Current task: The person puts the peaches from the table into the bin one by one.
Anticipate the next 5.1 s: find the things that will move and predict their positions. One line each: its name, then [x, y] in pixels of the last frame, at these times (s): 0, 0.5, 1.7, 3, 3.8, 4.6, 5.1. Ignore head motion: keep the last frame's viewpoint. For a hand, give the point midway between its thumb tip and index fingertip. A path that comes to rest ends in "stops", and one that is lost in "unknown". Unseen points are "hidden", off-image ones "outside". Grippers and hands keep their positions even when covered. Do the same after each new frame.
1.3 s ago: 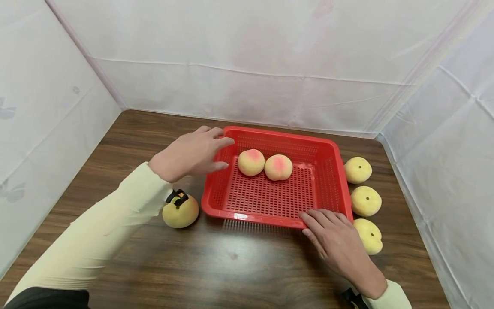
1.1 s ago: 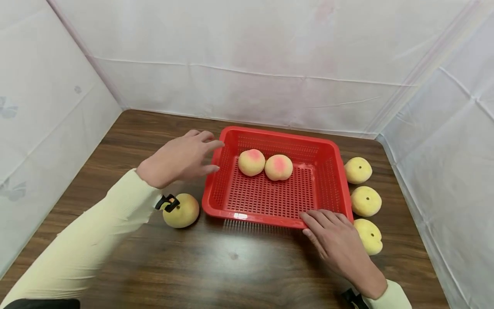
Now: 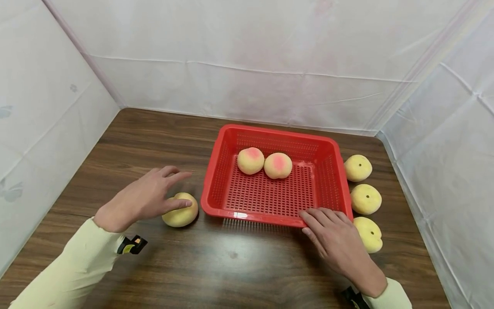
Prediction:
yellow peach: [180, 209] [180, 209] [182, 208] [175, 199] [175, 195] [192, 188] [205, 184]
left hand: [185, 191] [192, 206] [190, 213] [185, 203] [185, 200] [199, 193] [212, 191]

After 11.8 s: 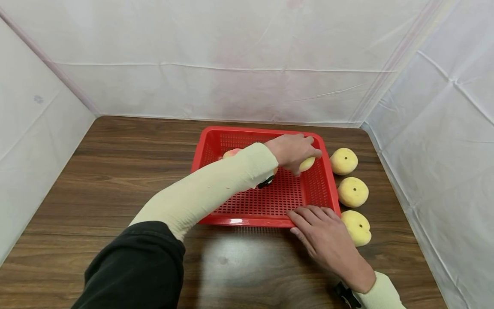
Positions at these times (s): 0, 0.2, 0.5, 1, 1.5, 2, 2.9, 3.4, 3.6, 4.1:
yellow peach: [302, 159] [301, 159] [300, 161] [300, 162] [297, 165] [295, 165] stops

